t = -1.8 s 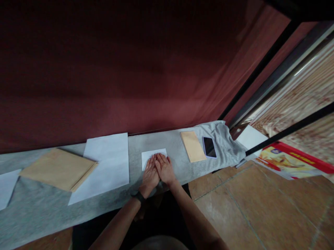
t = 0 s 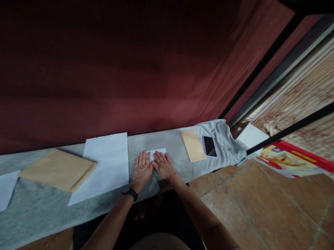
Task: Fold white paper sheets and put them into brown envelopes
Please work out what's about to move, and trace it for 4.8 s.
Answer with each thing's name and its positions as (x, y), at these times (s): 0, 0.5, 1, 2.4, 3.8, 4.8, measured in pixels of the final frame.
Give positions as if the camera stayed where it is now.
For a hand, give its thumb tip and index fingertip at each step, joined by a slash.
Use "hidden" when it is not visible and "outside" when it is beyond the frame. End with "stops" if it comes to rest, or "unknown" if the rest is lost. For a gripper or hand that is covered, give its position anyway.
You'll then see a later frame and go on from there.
left hand: (151, 164)/(149, 154) (153, 163)/(148, 153) (154, 162)/(149, 153) (164, 161)/(162, 152) (155, 165)/(149, 154) (165, 157)/(164, 149)
right hand: (153, 164)/(153, 155) (164, 158)/(165, 149) (166, 172)/(165, 163) (168, 172)/(165, 163) (163, 171)/(161, 161) (167, 174)/(164, 165)

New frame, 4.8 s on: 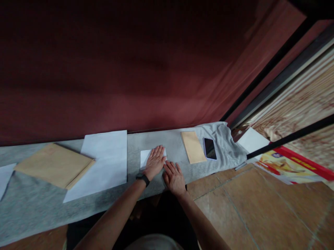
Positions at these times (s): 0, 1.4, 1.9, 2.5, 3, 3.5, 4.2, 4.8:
left hand: (164, 157)/(164, 149) (155, 178)/(154, 165) (155, 178)/(152, 165) (166, 170)/(166, 160) (164, 160)/(164, 150) (154, 166)/(152, 155) (152, 168)/(149, 158) (157, 172)/(160, 162)
right hand: (165, 174)/(163, 165) (168, 174)/(166, 164) (168, 174)/(165, 165) (165, 175)/(164, 166) (166, 173)/(164, 164) (159, 160)/(161, 151) (160, 170)/(162, 159) (161, 173)/(160, 164)

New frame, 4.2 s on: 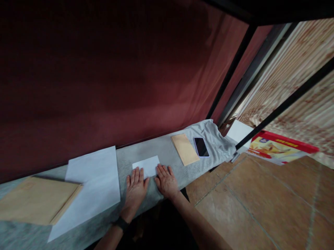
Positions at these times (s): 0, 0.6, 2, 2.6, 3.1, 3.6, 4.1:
folded white paper: (146, 167) (146, 168) (147, 166) (145, 167) (152, 160) (157, 162) (153, 164)
left hand: (147, 179)/(142, 169) (153, 182)/(155, 171) (147, 174)/(142, 164) (137, 170)/(130, 165) (145, 164)/(146, 161) unknown
right hand: (155, 179)/(156, 168) (156, 181)/(154, 173) (154, 172)/(153, 163) (154, 170)/(156, 160) (152, 172)/(152, 159) (166, 163)/(167, 157) (168, 166)/(166, 160)

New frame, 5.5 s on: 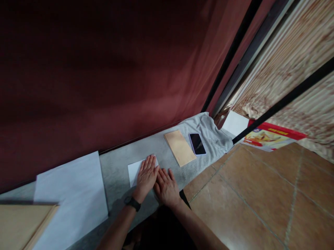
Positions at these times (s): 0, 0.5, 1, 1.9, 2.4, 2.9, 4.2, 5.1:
left hand: (157, 168)/(155, 157) (144, 176)/(145, 164) (138, 179)/(130, 169) (153, 195)/(149, 179) (153, 190)/(149, 176) (145, 174)/(139, 164) (129, 184)/(131, 183) (129, 181)/(129, 176)
right hand: (154, 184)/(155, 171) (147, 174)/(147, 163) (150, 171)/(151, 159) (151, 188)/(147, 178) (156, 187)/(153, 175) (154, 186)/(153, 174) (160, 166)/(160, 167) (144, 182)/(144, 171)

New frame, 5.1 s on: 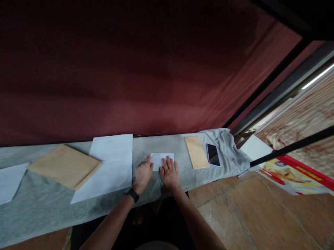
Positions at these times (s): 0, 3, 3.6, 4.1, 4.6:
brown envelope: (64, 166) (147, 172) (153, 177) (157, 184) (155, 184)
left hand: (151, 164)/(150, 160) (156, 186)/(151, 182) (165, 196)/(163, 200) (161, 198)/(169, 173) (161, 192)/(169, 172)
right hand: (161, 169)/(163, 160) (168, 177)/(163, 177) (174, 179)/(174, 182) (177, 182)/(173, 182) (178, 180)/(177, 181)

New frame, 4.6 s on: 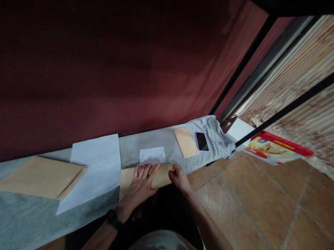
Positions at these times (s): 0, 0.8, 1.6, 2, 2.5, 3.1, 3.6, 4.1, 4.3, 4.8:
folded white paper: (152, 156) (152, 156) (152, 156) (152, 155) (162, 154) (165, 163) (170, 167) (170, 166) (170, 167) (174, 166)
brown envelope: (147, 179) (152, 178) (127, 178) (121, 182) (121, 181) (127, 179) (134, 176) (146, 174) (147, 174) (148, 172)
left hand: (154, 185)/(159, 165) (148, 189)/(153, 167) (136, 184)/(131, 163) (134, 184)/(124, 166) (133, 184)/(121, 166) (138, 187)/(129, 166) (142, 185)/(135, 163) (154, 182)/(151, 160) (154, 182)/(152, 161) (156, 182)/(154, 160)
right hand: (170, 171)/(169, 172) (169, 175)/(165, 178) (166, 157)/(168, 156) (161, 159)/(165, 154) (173, 156)/(175, 157) (179, 162)/(176, 162) (179, 167)/(177, 172) (167, 171)/(169, 179) (168, 172)/(168, 174) (172, 171)/(174, 165)

